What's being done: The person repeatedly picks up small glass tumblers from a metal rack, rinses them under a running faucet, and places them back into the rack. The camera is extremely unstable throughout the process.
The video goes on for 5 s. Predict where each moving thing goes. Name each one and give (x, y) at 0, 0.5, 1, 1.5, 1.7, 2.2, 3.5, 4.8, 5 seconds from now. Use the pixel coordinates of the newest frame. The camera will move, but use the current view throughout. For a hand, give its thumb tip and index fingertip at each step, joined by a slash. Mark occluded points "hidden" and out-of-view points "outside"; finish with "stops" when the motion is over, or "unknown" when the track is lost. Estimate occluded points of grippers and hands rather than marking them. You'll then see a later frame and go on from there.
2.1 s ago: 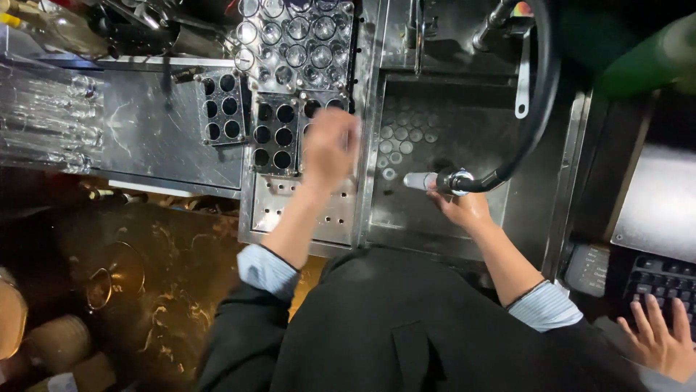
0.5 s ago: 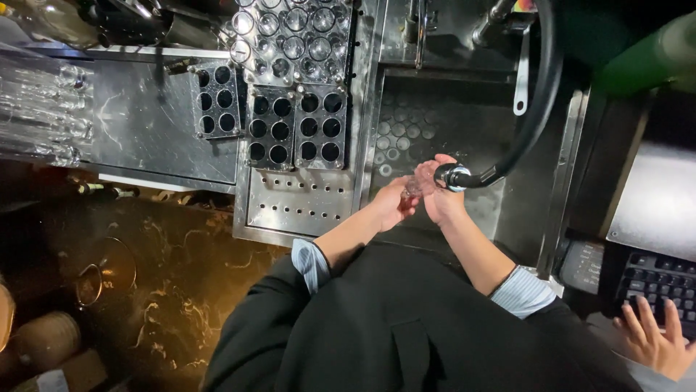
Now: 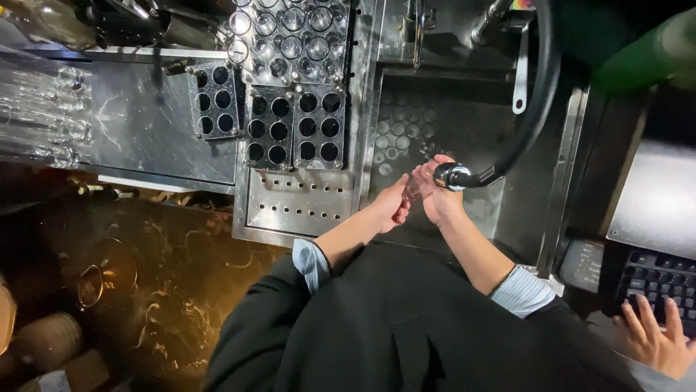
small clear shot glass: (419, 186) (417, 187) (418, 187) (416, 188) (417, 186) (416, 185) (419, 181) (384, 137) (376, 144)
left hand: (408, 176)/(410, 195) (406, 178)/(410, 195) (407, 176)/(411, 192) (409, 178)/(412, 191) (407, 176)/(412, 195) (405, 174)/(408, 191) (412, 172)/(416, 191) (369, 133)/(358, 112) (358, 133)/(348, 120)
right hand: (422, 168)/(438, 156) (422, 169)/(438, 157) (422, 170)/(438, 156) (424, 168)/(438, 159) (426, 166)/(439, 159) (428, 166)/(439, 159) (423, 166)/(438, 157) (430, 179)/(436, 171) (421, 186)/(419, 176)

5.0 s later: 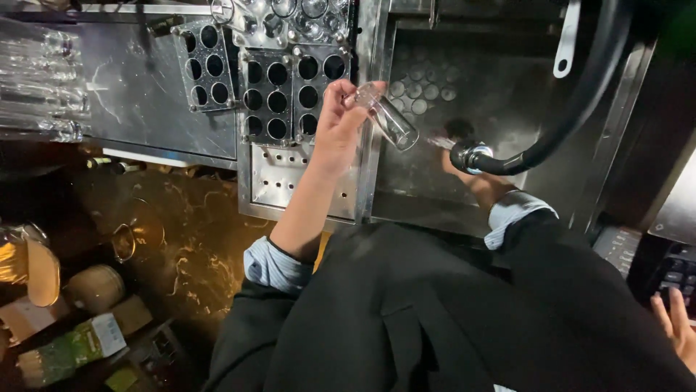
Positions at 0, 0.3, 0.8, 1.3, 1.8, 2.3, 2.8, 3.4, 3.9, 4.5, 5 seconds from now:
small clear shot glass: (388, 118) (380, 123) (336, 101) (339, 103) (259, 33) (274, 31) stops
small clear shot glass: hidden hidden hidden (436, 189) (429, 155) (440, 148) (448, 153) (439, 150) (433, 157) (434, 160) (432, 164)
left hand: (366, 109)/(354, 93) (356, 108)/(347, 94) (330, 108)/(339, 92) (329, 126)/(324, 100) (257, 48)/(245, 26) (356, 88)/(357, 69) (440, 168)/(452, 139) (443, 160)/(437, 145) (423, 144)/(429, 162) (427, 147)/(433, 158) (428, 152)/(429, 156)
right hand: (441, 150)/(439, 139) (416, 166)/(408, 142) (422, 142)/(427, 151) (439, 172)/(445, 179) (437, 162)/(443, 165) (449, 164)/(447, 157) (459, 156)/(458, 155) (454, 146)/(452, 141) (447, 146)/(463, 129) stops

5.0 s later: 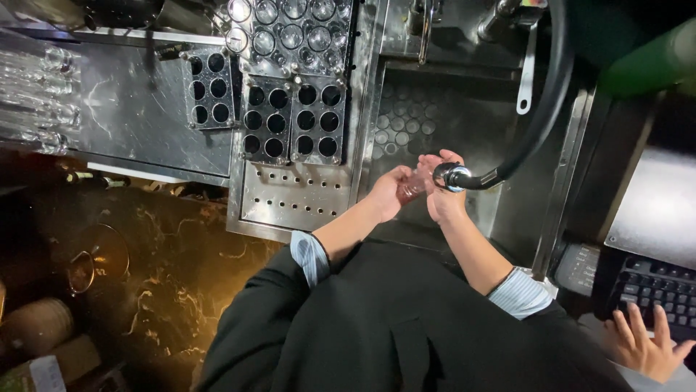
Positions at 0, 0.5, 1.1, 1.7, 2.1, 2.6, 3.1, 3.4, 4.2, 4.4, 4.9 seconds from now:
small clear shot glass: (414, 184) (415, 181) (418, 178) (412, 165) (396, 135) (378, 132) (303, 105) (300, 98) (293, 86) stops
small clear shot glass: hidden hidden hidden hidden hidden hidden (416, 185) (413, 182) (422, 177) (428, 175) (422, 182)
left hand: (411, 173)/(411, 176) (412, 169)/(412, 175) (413, 171)/(417, 174) (415, 172)/(407, 146) (386, 133)/(376, 117) (362, 119)/(367, 102) (308, 127)/(296, 84) (300, 112)/(289, 81) (411, 195)/(427, 158) (418, 187)/(424, 169) (425, 186)/(419, 179)
right hand: (424, 167)/(444, 154) (422, 166)/(440, 156) (427, 160)/(441, 152) (427, 166)/(430, 163) (437, 143)/(441, 127) (436, 151)/(440, 150) (426, 194)/(429, 189) (424, 191)/(422, 185) (433, 187)/(436, 178) (437, 177)/(440, 173) (437, 155)/(436, 166)

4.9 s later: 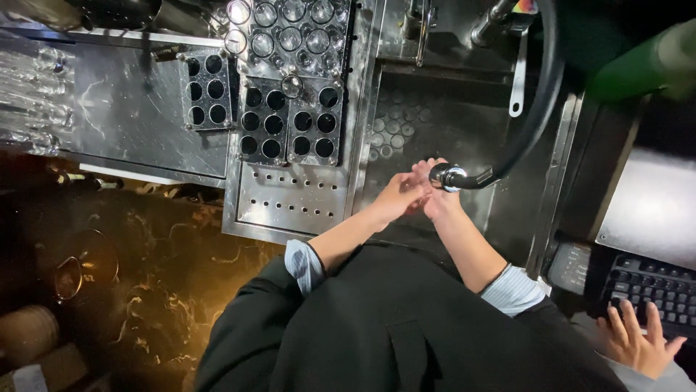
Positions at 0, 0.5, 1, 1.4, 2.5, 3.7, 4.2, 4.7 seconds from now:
left hand: (421, 187)/(415, 180) (401, 174)/(402, 178) (398, 172)/(405, 184) (398, 174)/(400, 179) (418, 193)/(419, 180) (391, 169)/(397, 182) (395, 168)/(401, 184) (401, 174)/(408, 184)
right hand: (432, 156)/(431, 167) (418, 170)/(434, 159) (411, 173)/(427, 161) (410, 173)/(428, 161) (434, 163)/(439, 159) (410, 182)/(426, 157) (413, 182)/(429, 158) (415, 179)/(432, 154)

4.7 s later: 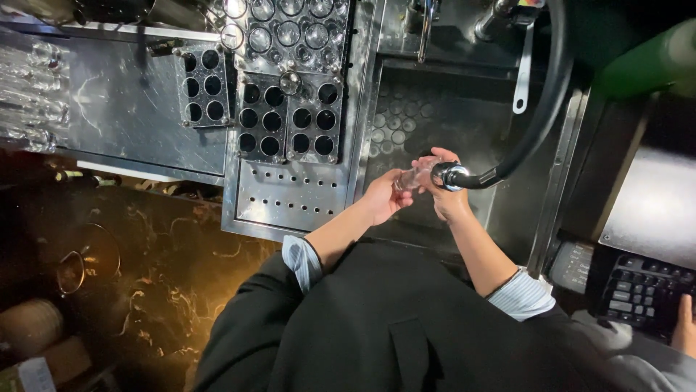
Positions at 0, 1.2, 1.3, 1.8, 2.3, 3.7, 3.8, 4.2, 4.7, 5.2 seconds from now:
small clear shot glass: (414, 177) (416, 168) (411, 169) (384, 144) (365, 171) (316, 86) stops
left hand: (403, 170)/(410, 179) (409, 171)/(406, 159) (407, 172)/(401, 153) (352, 138)/(353, 111) (355, 130)/(384, 134) (354, 118)/(365, 122) (387, 143)/(388, 141) (396, 153)/(389, 168) (397, 167)/(404, 171) (400, 171)/(402, 175)
right hand: (417, 175)/(434, 150) (428, 177)/(437, 149) (433, 174)/(439, 148) (433, 142)/(441, 137) (449, 175)/(451, 165) (425, 189)/(425, 184) (425, 194)/(423, 183) (417, 186)/(423, 177) (415, 183)/(419, 174) (408, 185)/(413, 183)

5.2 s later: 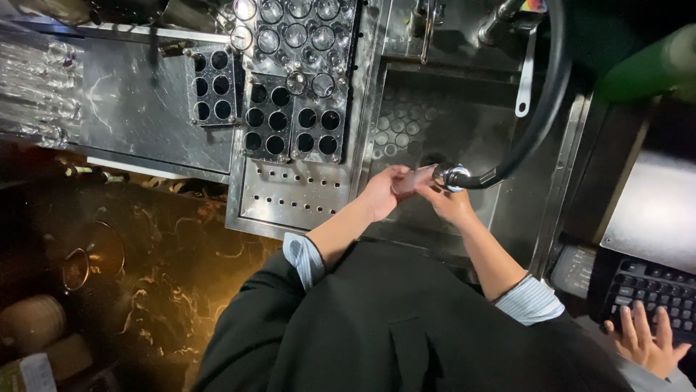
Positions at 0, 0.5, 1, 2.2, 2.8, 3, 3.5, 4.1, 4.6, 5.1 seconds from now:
small clear shot glass: (414, 181) (420, 182) (423, 182) (409, 185) (411, 186) (411, 185) (420, 181) (387, 133) (309, 125) (301, 123)
small clear shot glass: hidden hidden hidden hidden hidden hidden hidden hidden (431, 163) (415, 185)
left hand: (404, 171)/(406, 175) (417, 177)/(415, 184) (411, 181)/(412, 188) (403, 178)/(405, 180) (407, 177)/(410, 184) (407, 173)/(407, 189) (414, 173)/(414, 175) (380, 138)/(359, 118) (318, 138)/(308, 121) (303, 135)/(293, 110)
right hand: (412, 185)/(416, 183) (421, 166)/(441, 161) (431, 160)/(443, 155) (419, 166)/(434, 163) (423, 165)/(437, 161) (424, 164)/(437, 160) (426, 165)/(440, 156) (431, 139)/(436, 132) (439, 169)/(444, 165) (420, 196)/(426, 189)

